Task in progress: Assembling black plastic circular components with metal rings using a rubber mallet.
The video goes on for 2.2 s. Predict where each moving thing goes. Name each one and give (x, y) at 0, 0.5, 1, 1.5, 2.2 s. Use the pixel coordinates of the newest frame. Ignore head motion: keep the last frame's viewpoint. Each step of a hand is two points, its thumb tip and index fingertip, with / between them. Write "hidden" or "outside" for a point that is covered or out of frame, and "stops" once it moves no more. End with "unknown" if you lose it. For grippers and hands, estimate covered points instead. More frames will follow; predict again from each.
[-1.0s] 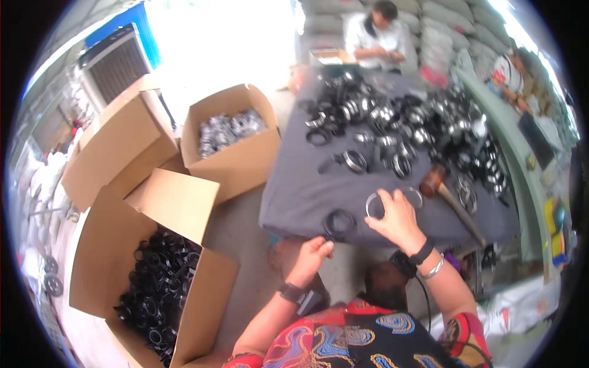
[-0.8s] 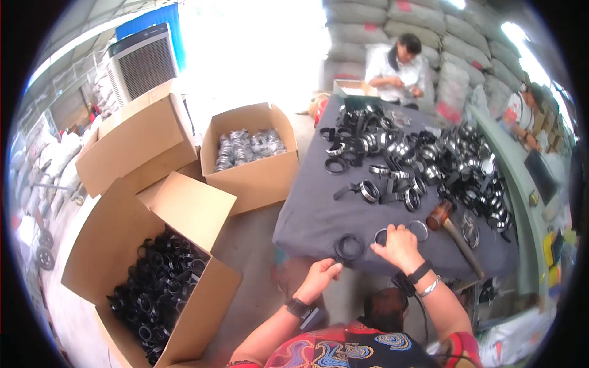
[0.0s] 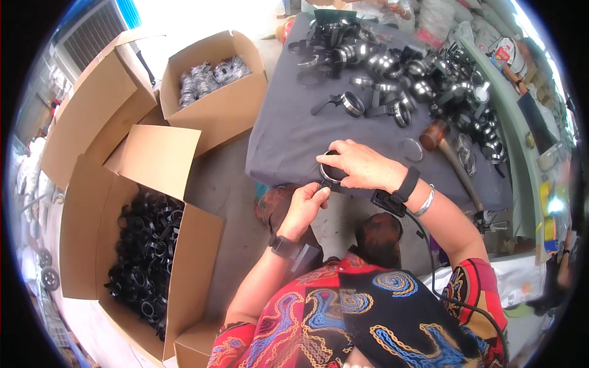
black plastic ring with handle: (332, 175) (355, 143) (376, 113) (393, 87) hidden
left hand: (327, 190)/(327, 199) (323, 194)/(325, 200) (322, 197)/(325, 201) (213, 161)/(212, 158) (191, 207)/(193, 200)
right hand: (348, 180)/(322, 159) (306, 173)/(304, 149) (308, 172)/(309, 145) (386, 89)/(385, 70) (404, 105)/(400, 82)

